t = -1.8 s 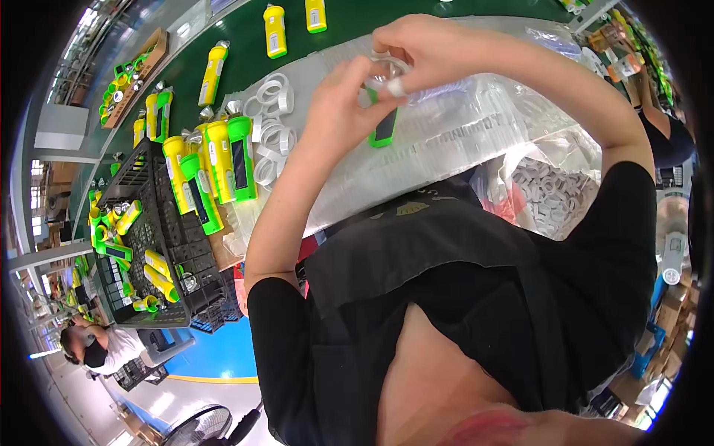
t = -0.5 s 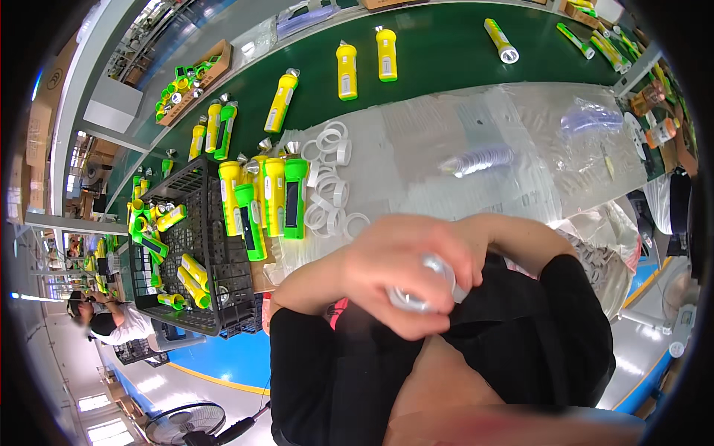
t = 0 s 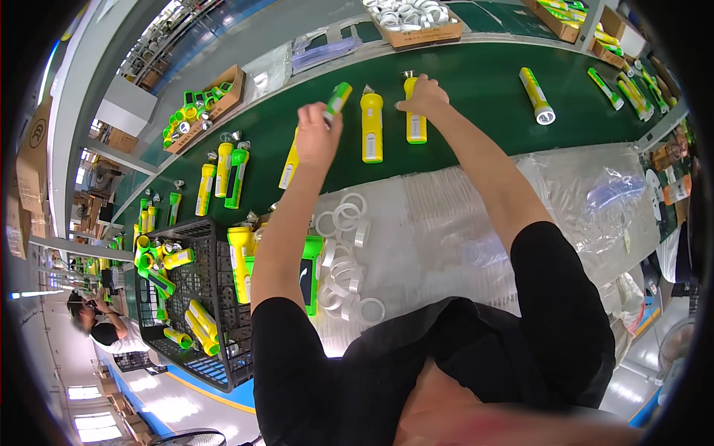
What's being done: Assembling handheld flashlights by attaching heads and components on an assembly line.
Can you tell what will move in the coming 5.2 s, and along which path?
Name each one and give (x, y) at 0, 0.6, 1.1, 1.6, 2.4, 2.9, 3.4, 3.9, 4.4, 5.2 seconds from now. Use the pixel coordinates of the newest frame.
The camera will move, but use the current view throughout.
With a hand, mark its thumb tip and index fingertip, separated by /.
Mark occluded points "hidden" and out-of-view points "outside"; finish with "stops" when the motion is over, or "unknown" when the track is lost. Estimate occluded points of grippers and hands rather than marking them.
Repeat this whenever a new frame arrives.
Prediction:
green and yellow flashlight: (335, 105) (392, 116) stops
green and yellow flashlight: (415, 109) (472, 208) (459, 328) (489, 319) (445, 326) (434, 272) (433, 276) (446, 280) (451, 280) (453, 272)
white plastic ring: (326, 123) (392, 132) stops
white plastic ring: (371, 310) (371, 310) (371, 310) (371, 310) (371, 310) (380, 286) (417, 270) (455, 274) (463, 268) (467, 257)
left hand: (337, 114)/(322, 106) (423, 168)/(436, 172) (457, 314)/(480, 293) (463, 250)/(464, 223) (423, 313)/(439, 288) (383, 296)/(395, 276) (422, 289)/(423, 267) (457, 296)/(456, 266) (468, 279)/(462, 256) (471, 274)/(462, 254)
right hand: (397, 104)/(423, 82) (441, 212)/(463, 163) (456, 302)/(441, 283) (500, 293)/(485, 275) (429, 305)/(417, 291) (424, 265)/(418, 239) (426, 268)/(417, 238) (471, 279)/(461, 249) (458, 279)/(480, 248) (466, 263)/(485, 227)

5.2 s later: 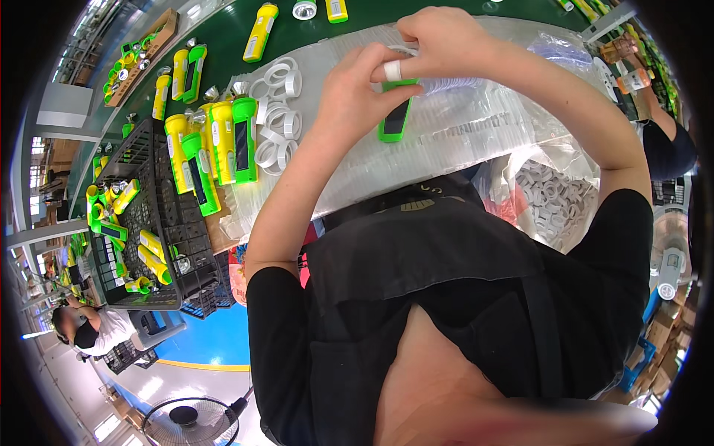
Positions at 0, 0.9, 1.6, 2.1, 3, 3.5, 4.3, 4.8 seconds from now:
green and yellow flashlight: (396, 106) (379, 143) outside outside stops
green and yellow flashlight: (336, 10) (336, 10) (347, 4) (390, 20) (439, 150) (456, 136) (391, 139) (361, 93)
white plastic ring: (399, 61) (355, 85) (290, 11) outside stops
left hand: (412, 87)/(395, 61) (389, 86)/(366, 61) (307, 6)/outside outside (427, 114)/(443, 105) (408, 99)/(402, 70) (365, 126)/(378, 106) (298, 94)/(309, 73)
right hand: (404, 79)/(416, 47) (372, 169)/(359, 153) outside (352, 16)/(366, 6) (413, 119)/(393, 108) (454, 101)/(429, 93) (372, 123)/(355, 118) (346, 83)/(336, 66)

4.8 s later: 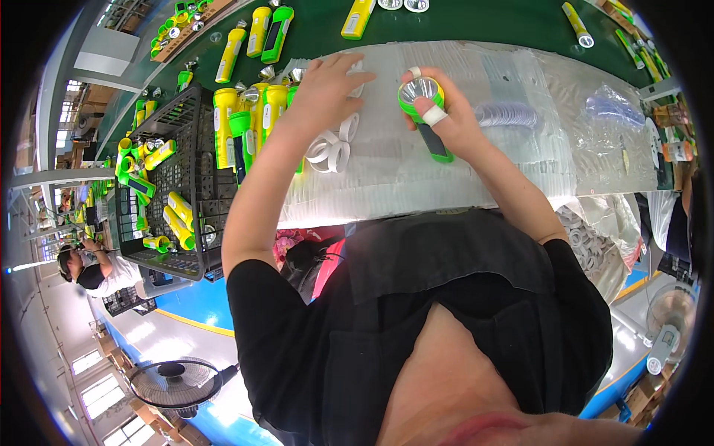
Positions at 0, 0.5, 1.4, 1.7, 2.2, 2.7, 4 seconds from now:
green and yellow flashlight: (427, 118) (430, 108) (438, 113) (442, 117) (448, 118) (449, 122) (443, 213)
white plastic ring: hidden (350, 88) (418, 74) (433, 78) (456, 79) (459, 81) (435, 206)
left hand: (357, 93)/(372, 75) (354, 102)/(350, 87) (429, 106)/(427, 80) (439, 113)/(440, 82) (459, 117)/(454, 85) (466, 114)/(457, 85) (471, 201)/(471, 147)
right hand: (411, 100)/(404, 79) (419, 79)/(408, 64) (436, 78)/(427, 46) (452, 95)/(449, 52) (466, 91)/(459, 56) (463, 105)/(469, 74) (428, 209)/(397, 180)

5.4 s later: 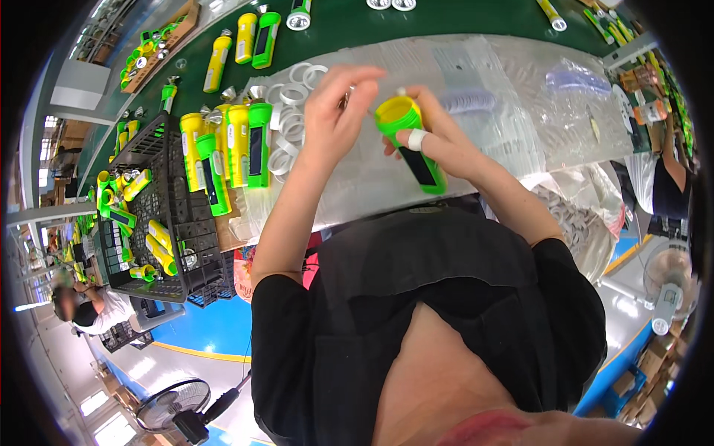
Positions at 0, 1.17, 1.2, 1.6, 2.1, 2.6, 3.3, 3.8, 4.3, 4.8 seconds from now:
green and yellow flashlight: (411, 143) (489, 166) (487, 164) (459, 161) (421, 172) (382, 157) (358, 126) (360, 132) (371, 133) (373, 140)
white plastic ring: (316, 77) (316, 77) (316, 77) (316, 77) (316, 77) (316, 77) (323, 79) (344, 98) (373, 97) (376, 100)
left hand: (377, 84)/(379, 69) (429, 135)/(432, 86) (425, 133)/(422, 82) (389, 129)/(385, 100) (400, 154)/(413, 123) (356, 113)/(363, 89) (330, 101)/(314, 87) (352, 126)/(348, 96) (391, 121)/(377, 95) (393, 120)/(380, 95)
right hand: (397, 131)/(392, 95) (491, 129)/(464, 119) (490, 128)/(463, 117) (457, 126)/(436, 117) (405, 150)/(392, 133) (377, 136)/(359, 123) (337, 105)/(332, 87) (359, 107)/(346, 68) (397, 108)/(373, 82) (383, 108)/(380, 73)

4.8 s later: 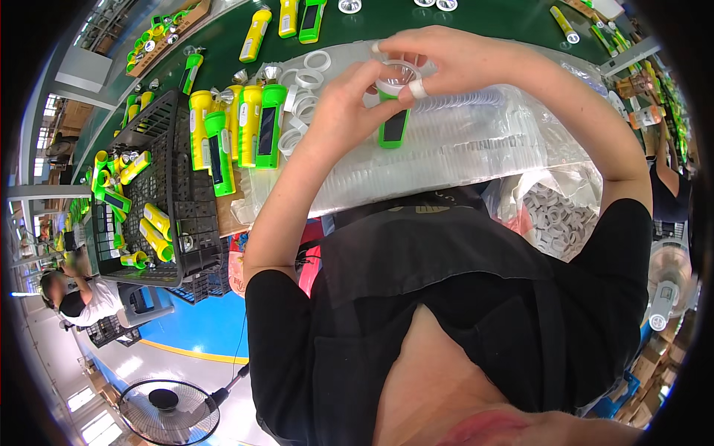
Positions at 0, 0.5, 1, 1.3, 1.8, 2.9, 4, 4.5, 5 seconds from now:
green and yellow flashlight: (393, 114) (387, 105) (384, 9) outside outside stops
green and yellow flashlight: (312, 19) (312, 19) (312, 19) (323, 9) (408, 64) (462, 147) (381, 120) (365, 91) (371, 98)
white plastic ring: (396, 78) (376, 77) (379, 24) (393, 7) outside stops
white plastic ring: (317, 61) (317, 61) (317, 61) (317, 61) (317, 61) (317, 61) (317, 61) (316, 66) (343, 65)
left hand: (407, 103)/(397, 77) (395, 90)/(374, 71) (395, 45)/outside (332, 29)/(316, 7) (380, 57)/(358, 43) (411, 113)/(404, 84) (361, 97)/(377, 67) (320, 75)/(312, 60) (346, 89)/(345, 66)
right hand: (399, 89)/(396, 58) (365, 131)/(375, 98) (390, 37)/(367, 13) outside (407, 44)/(391, 44) (465, 103)/(442, 94) (369, 97)/(351, 81) (352, 81)/(342, 68) (351, 83)/(339, 65)

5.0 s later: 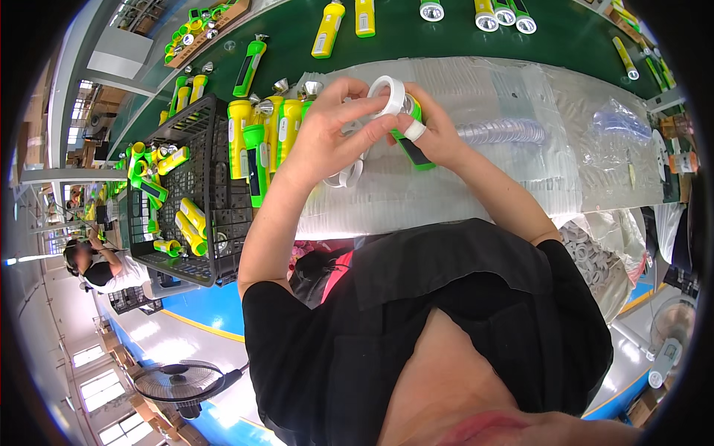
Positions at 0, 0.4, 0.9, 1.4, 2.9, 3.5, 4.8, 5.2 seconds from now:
green and yellow flashlight: (412, 136) (418, 146) (429, 149) (434, 150) (425, 172) (429, 9) hidden hidden
green and yellow flashlight: (365, 17) (365, 17) (365, 17) (365, 17) (365, 17) (389, 0) (451, 211) (489, 196)
white plastic ring: (386, 97) (402, 108) (436, 108) (439, 100) (404, 127) (421, 22) hidden hidden
left hand: (387, 124)/(387, 98) (402, 139)/(404, 104) (446, 135)/(433, 103) (450, 126)/(437, 97) (440, 152)/(418, 118) (408, 23)/(396, 5) (442, 159)/(453, 150) (454, 137)/(448, 110)
right hand: (393, 116)/(382, 92) (414, 118)/(408, 76) (453, 122)/(446, 98) (442, 121)/(456, 80) (416, 204)/(406, 187) (443, 8)/outside (435, 177)/(420, 158) (499, 152)/(478, 138)

